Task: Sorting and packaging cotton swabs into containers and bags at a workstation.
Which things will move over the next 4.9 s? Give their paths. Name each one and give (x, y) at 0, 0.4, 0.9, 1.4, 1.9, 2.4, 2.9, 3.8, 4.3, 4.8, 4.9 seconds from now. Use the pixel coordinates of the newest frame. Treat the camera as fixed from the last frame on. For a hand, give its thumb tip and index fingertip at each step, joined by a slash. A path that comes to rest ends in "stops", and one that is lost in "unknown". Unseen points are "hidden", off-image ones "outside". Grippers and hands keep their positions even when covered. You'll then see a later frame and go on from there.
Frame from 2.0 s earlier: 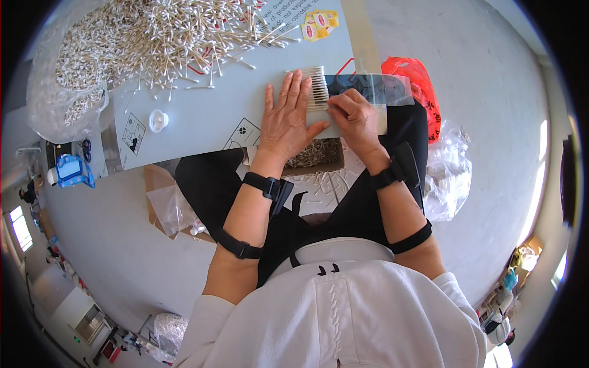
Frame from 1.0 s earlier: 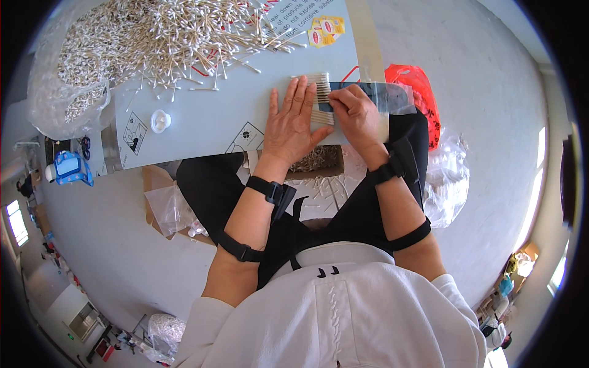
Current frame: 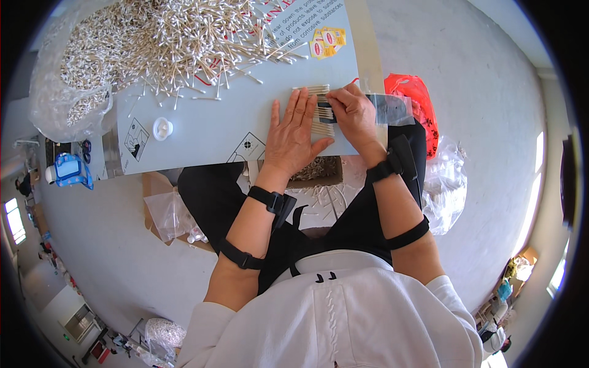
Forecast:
row of cotton swabs: (321, 117) (323, 117) (322, 115) (319, 110) (320, 110) (338, 107) (355, 112) (360, 104) (357, 104) stops
small clear plastic bag: (395, 109) (395, 109) (395, 109) (395, 109) (395, 109) (398, 106) (378, 106) (377, 105) (376, 105) (388, 103) (391, 103)
few loose cotton swabs: (315, 89) (309, 86) (308, 77) stops
left hand: (329, 139)/(312, 95) (326, 134)/(314, 96) (320, 130)/(313, 96) (318, 127)/(311, 96) (321, 126)/(313, 94) (343, 123)/(332, 87) (359, 130)/(357, 95) (359, 118)/(360, 87) (355, 116)/(354, 86) (352, 113)/(346, 83) (352, 114)/(347, 83)
right hand: (330, 101)/(329, 98) (325, 83)/(325, 80) (336, 113)/(337, 95) (321, 111)/(322, 89) (333, 127)/(325, 108) (372, 112)/(376, 111) (376, 110)/(379, 111) (373, 109)/(378, 109) (373, 111)/(375, 109) (374, 115)/(377, 115) (371, 118)/(374, 119)

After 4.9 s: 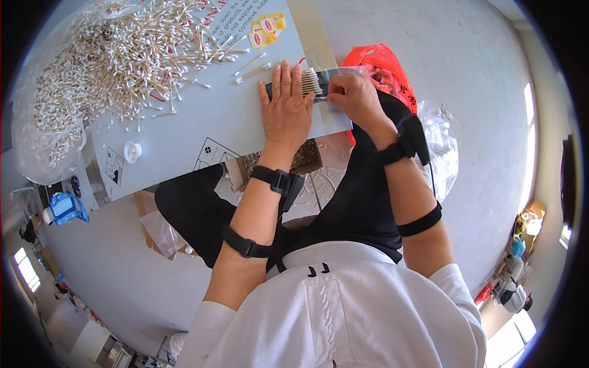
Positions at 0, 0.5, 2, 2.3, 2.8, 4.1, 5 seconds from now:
row of cotton swabs: (308, 83) (308, 83) (321, 84) (317, 82) (323, 84) (332, 84) (330, 88)
small clear plastic bag: (345, 75) (360, 75) hidden hidden (351, 81) (337, 85) (338, 87)
left hand: (310, 95)/(297, 65) (311, 95)/(298, 66) (334, 105)/(313, 68) (344, 109)/(321, 69) (327, 88)/(300, 59) (304, 72)/(293, 54) (250, 52)/(236, 43)
right hand: (331, 95)/(335, 96) (325, 84)/(327, 83) (329, 84)/(336, 84) (325, 82)/(335, 84) (367, 66)/(369, 66) (343, 74)/(336, 75) (348, 76)/(340, 78)

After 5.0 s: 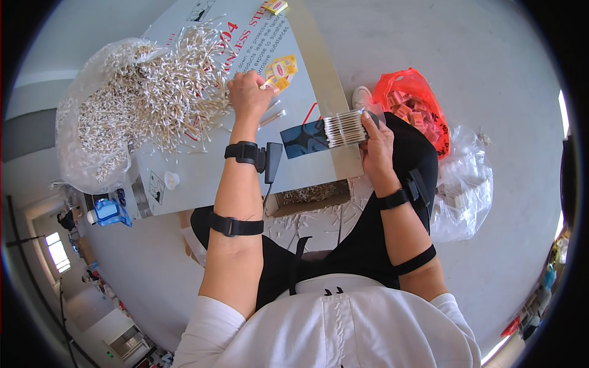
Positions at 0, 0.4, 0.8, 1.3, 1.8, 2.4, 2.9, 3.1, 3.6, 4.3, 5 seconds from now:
yellow paper label: (271, 86) (295, 108) (323, 133) (333, 131) (341, 125) stops
left hand: (273, 91)/(259, 84) (287, 106)/(280, 106) (319, 125)/(314, 124) (325, 123)/(320, 119) (324, 119)/(324, 112) (343, 149)/(311, 117) (351, 147)/(314, 116) (342, 144)/(311, 116) (291, 130)/(274, 106) (255, 115)/(253, 106) (248, 102)/(243, 100)
right hand: (365, 114)/(358, 116) (362, 113)/(357, 114) (359, 113)/(354, 115) (358, 113)/(354, 114) (357, 113)/(354, 113) (363, 108)/(356, 112) (359, 110)/(355, 112) (371, 110)/(365, 110) (302, 132)/(295, 112) (292, 151)/(284, 143) (292, 153)/(287, 151)

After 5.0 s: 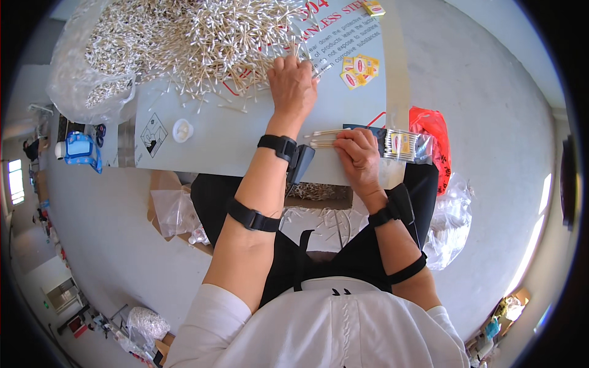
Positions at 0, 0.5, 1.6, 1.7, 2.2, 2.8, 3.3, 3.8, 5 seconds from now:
row of cotton swabs: (325, 139) (327, 138) (327, 138) (326, 137) (328, 136) (337, 135) stops
left hand: (311, 81)/(308, 77) (300, 93)/(286, 93) (306, 102)/(302, 99) (310, 107)/(306, 105) (312, 106)/(317, 103) (326, 131)/(329, 115) (320, 118)/(316, 95) (325, 134)/(303, 101) (323, 147)/(307, 114)
right hand: (340, 149)/(339, 145) (341, 150)/(339, 145) (341, 149)/(340, 145) (341, 149)/(340, 146) (340, 152)/(339, 149) (368, 132)/(370, 115) (378, 121)/(373, 103) (372, 116)/(363, 100) (348, 132)/(352, 131)

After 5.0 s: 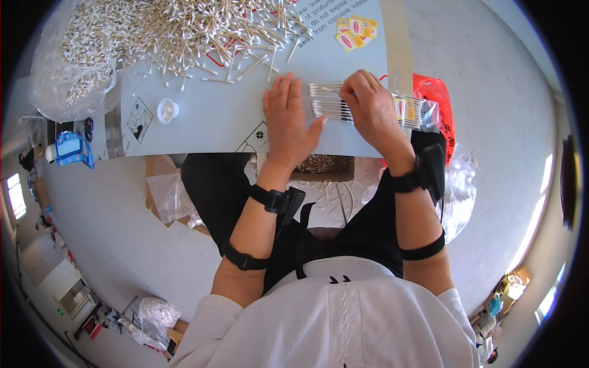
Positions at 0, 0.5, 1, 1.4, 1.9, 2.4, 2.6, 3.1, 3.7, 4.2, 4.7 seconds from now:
row of cotton swabs: (330, 102) (332, 104) (343, 102) (333, 101) stops
left hand: (318, 115)/(298, 80) (290, 94)/(281, 69) (358, 119)/(337, 75) (315, 80)/(298, 53) (302, 73)/(302, 52) (274, 68)/(262, 71) (264, 75)/(258, 78) (316, 68)/(314, 67) (321, 69)/(324, 58) (286, 63)/(280, 58) (308, 139)/(302, 134)
right hand: (346, 97)/(349, 96) (363, 121)/(360, 110) (384, 90)/(371, 74) (382, 83)/(370, 66) (372, 84)/(362, 68) (380, 85)/(371, 73) (381, 85)/(372, 73) (381, 85)/(371, 74) (373, 64)/(364, 51) (383, 83)/(369, 72) (386, 82)/(370, 70)

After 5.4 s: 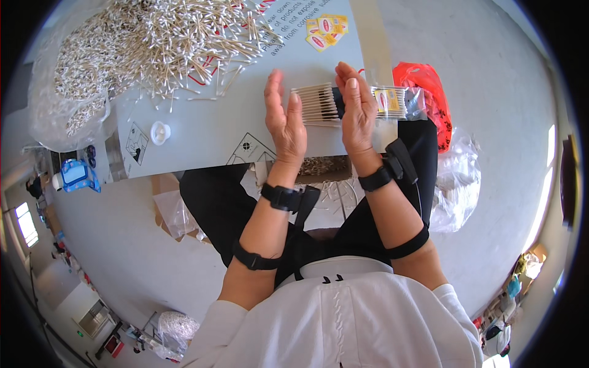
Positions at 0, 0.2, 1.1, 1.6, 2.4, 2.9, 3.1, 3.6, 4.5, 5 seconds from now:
single cotton swab: hidden hidden hidden hidden hidden hidden hidden (320, 84) (313, 72) (313, 72)
left hand: (295, 94)/(281, 70) (325, 122)/(308, 82) (330, 126)/(310, 85) (333, 126)/(311, 85) (331, 124)/(311, 84) (331, 125)/(311, 85) (332, 124)/(311, 84) (332, 125)/(312, 85) (324, 120)/(313, 86) (325, 122)/(313, 85)
right hand: (353, 78)/(344, 65) (356, 93)/(357, 82) (340, 120)/(338, 115) (339, 112)/(339, 108) (337, 105)/(337, 99) (336, 100)/(335, 94) (336, 94)/(334, 88) (335, 93)/(334, 88) (338, 125)/(332, 98) (343, 124)/(341, 115)

